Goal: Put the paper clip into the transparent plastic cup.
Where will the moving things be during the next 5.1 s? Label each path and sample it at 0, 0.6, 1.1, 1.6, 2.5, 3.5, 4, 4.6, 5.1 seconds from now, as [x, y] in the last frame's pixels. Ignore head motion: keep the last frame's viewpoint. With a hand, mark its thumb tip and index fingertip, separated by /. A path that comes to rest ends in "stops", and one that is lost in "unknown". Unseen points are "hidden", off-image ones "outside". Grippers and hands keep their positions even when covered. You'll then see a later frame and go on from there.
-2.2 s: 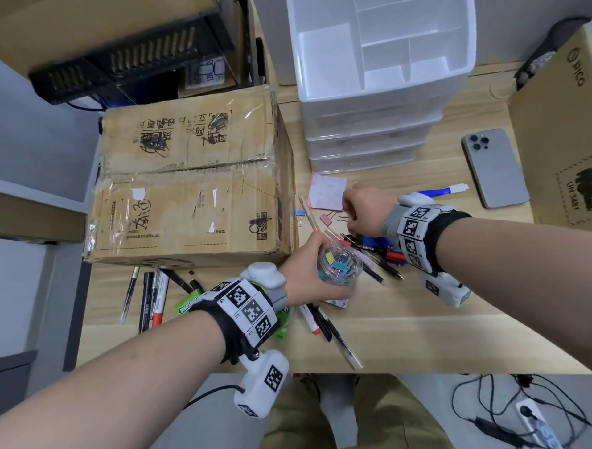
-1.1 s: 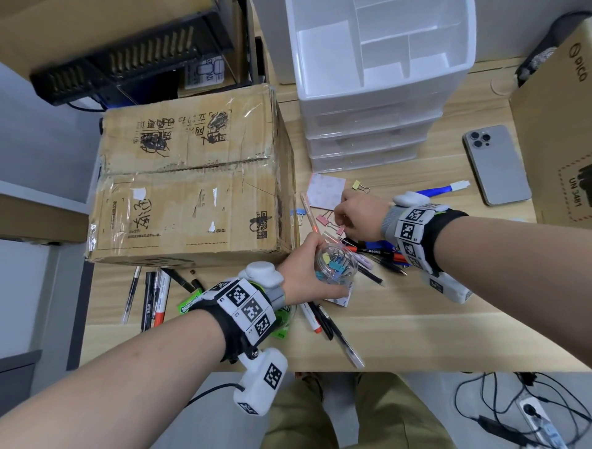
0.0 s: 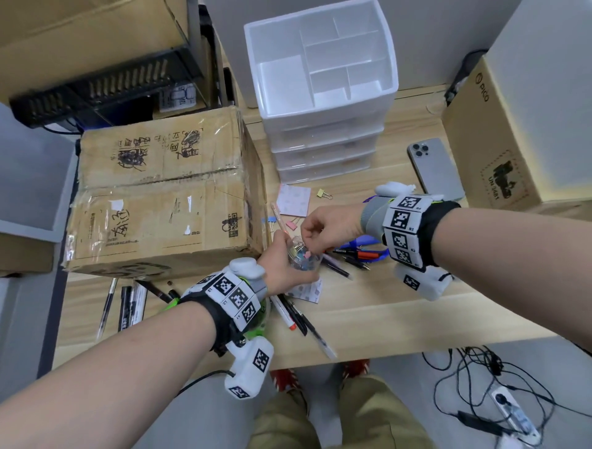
transparent plastic cup of clips: [302, 255] [303, 261] [300, 264] [301, 265] [299, 273] [294, 277] stops
left hand: [320, 275]/[293, 246] [318, 283]/[295, 252] [316, 287]/[292, 258] [316, 284]/[292, 257] [316, 297]/[290, 266] [315, 300]/[290, 267] [306, 302]/[286, 270] stops
right hand: [311, 252]/[312, 249] [335, 205]/[325, 194] [319, 207]/[317, 203] [298, 227]/[292, 222] [310, 227]/[317, 217] [295, 255]/[297, 262] [291, 226]/[284, 232] [286, 225]/[276, 219] [296, 236]/[298, 235]

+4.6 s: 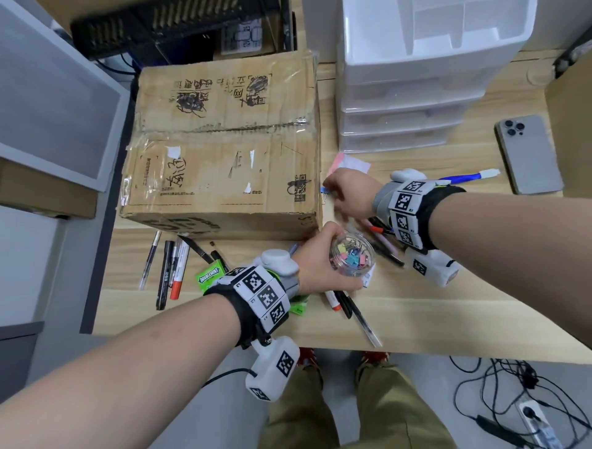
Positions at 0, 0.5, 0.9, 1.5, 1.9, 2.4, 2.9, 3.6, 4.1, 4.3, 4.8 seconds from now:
transparent plastic cup of clips: [352, 256] [349, 253] [352, 256] [354, 243] [362, 248] [368, 255] [373, 245] [419, 166] [409, 172] [404, 188] [390, 214]
blue binder clip: [324, 190] [335, 195] [345, 200] [365, 209] hidden hidden hidden hidden hidden hidden hidden
left hand: [361, 284]/[344, 245] [363, 282]/[342, 243] [364, 284]/[344, 246] [369, 277]/[344, 235] [382, 280]/[355, 237] [377, 288]/[359, 245] [384, 280]/[370, 236] [444, 210]/[417, 163] [412, 215]/[388, 148] [425, 232]/[406, 162] [403, 244]/[378, 202]
right hand: [341, 198]/[330, 190] [350, 211]/[352, 211] [349, 218]/[347, 216] [361, 207]/[361, 206] [377, 220]/[377, 225] [386, 246]/[372, 262] [375, 232]/[365, 259] [432, 171]/[418, 141] [418, 129]/[407, 161] [404, 146]/[394, 182] [446, 210]/[450, 216]

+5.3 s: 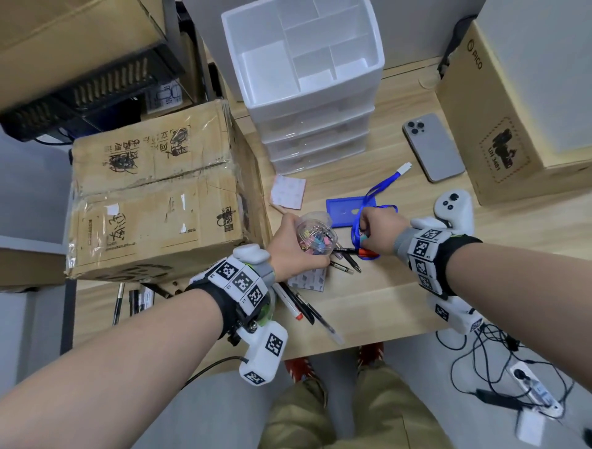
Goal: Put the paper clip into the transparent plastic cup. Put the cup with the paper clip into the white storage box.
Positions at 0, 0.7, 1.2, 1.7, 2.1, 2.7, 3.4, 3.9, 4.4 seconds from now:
transparent plastic cup of clips: [315, 235] [310, 237] [308, 236] [303, 196] [292, 177] [297, 168] [285, 167] [287, 158] [266, 98]
left hand: [328, 256]/[305, 225] [321, 262]/[296, 228] [322, 261]/[295, 225] [318, 227]/[289, 189] [309, 205]/[273, 166] [314, 209]/[282, 152] [306, 201]/[294, 161] [297, 196]/[294, 171] [287, 128]/[262, 87]
right hand: [371, 239]/[366, 232] [361, 237]/[360, 231] [381, 212]/[376, 207] [316, 170]/[316, 163] [293, 156]/[281, 153] [276, 134]/[297, 143] [279, 179]/[278, 145] [259, 165]/[307, 165] [249, 100]/[273, 63]

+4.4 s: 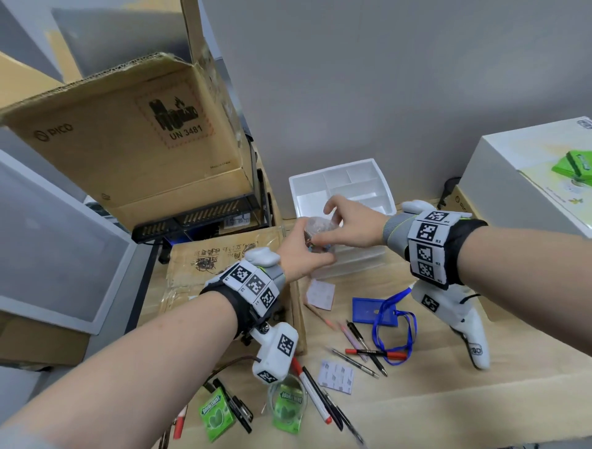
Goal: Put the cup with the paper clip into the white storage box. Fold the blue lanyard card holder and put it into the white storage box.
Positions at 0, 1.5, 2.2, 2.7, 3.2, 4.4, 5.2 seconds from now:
transparent plastic cup of clips: [319, 234] [308, 197] [314, 201] stops
blue lanyard card holder: [375, 311] [375, 311] [375, 311] [375, 311] [368, 310] [350, 267] [348, 258]
red and black pen: [376, 354] [376, 354] [376, 354] [376, 354] [386, 372] [373, 331] [373, 331]
left hand: [333, 256]/[317, 228] [310, 231]/[304, 217] [357, 301]/[361, 281] [345, 327]/[350, 309] [345, 300]/[340, 289] [348, 274]/[342, 241] [338, 229]/[340, 233]
right hand: [312, 239]/[326, 216] [327, 219]/[312, 194] [386, 300]/[379, 302] [381, 337]/[383, 345] [379, 244]/[379, 242] [333, 113]/[329, 108] [360, 112]/[356, 105]

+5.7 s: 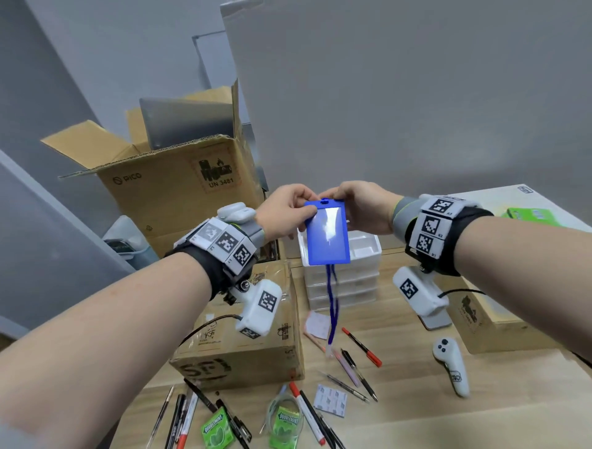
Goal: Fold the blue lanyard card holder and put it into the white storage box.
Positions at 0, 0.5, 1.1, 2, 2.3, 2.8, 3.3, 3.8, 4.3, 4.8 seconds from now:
blue lanyard card holder: [327, 232] [332, 222] [323, 206] [281, 202] [284, 214] [298, 257] [311, 268] [321, 267] [322, 249] [316, 231]
left hand: [311, 208]/[316, 206] [312, 204]/[308, 198] [308, 187]/[315, 199] [265, 191]/[271, 200] [279, 199]/[278, 212] [300, 240]/[292, 251] [311, 249]/[306, 262] [322, 254]/[326, 261] [321, 234]/[328, 239] [311, 218]/[321, 223]
right hand: [336, 199]/[312, 207] [334, 183]/[315, 205] [329, 199]/[310, 207] [300, 230]/[301, 237] [299, 233]/[299, 240] [321, 219]/[320, 218] [328, 224]/[327, 221] [330, 238]/[317, 242] [319, 237]/[306, 219] [307, 232]/[301, 214]

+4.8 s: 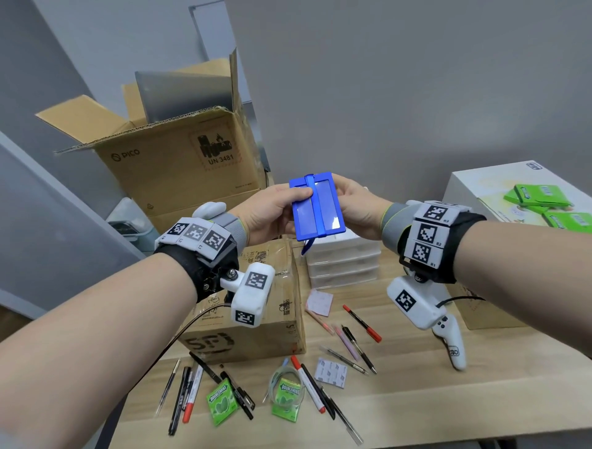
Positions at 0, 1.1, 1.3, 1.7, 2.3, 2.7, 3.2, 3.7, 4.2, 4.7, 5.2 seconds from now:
blue lanyard card holder: [316, 206] [282, 198] [297, 219] [302, 226] [307, 229] [312, 233] [322, 231] [313, 226] [310, 216] [335, 195] [346, 211]
left hand: [311, 192]/[322, 197] [270, 184]/[271, 197] [291, 204]/[288, 215] [301, 212]/[296, 223] [298, 223]/[300, 230] [297, 221]/[302, 208] [307, 221]/[307, 222] [300, 206]/[300, 207] [306, 203]/[303, 203] [316, 187]/[305, 200] [321, 228]/[314, 225]
right hand: [307, 206]/[301, 189] [308, 222]/[307, 231] [308, 224]/[311, 227] [307, 231]/[304, 227] [307, 218]/[321, 215] [304, 220]/[314, 211] [313, 217]/[321, 211] [307, 207]/[308, 214] [304, 209]/[312, 191] [345, 200]/[342, 191] [362, 210]/[353, 206]

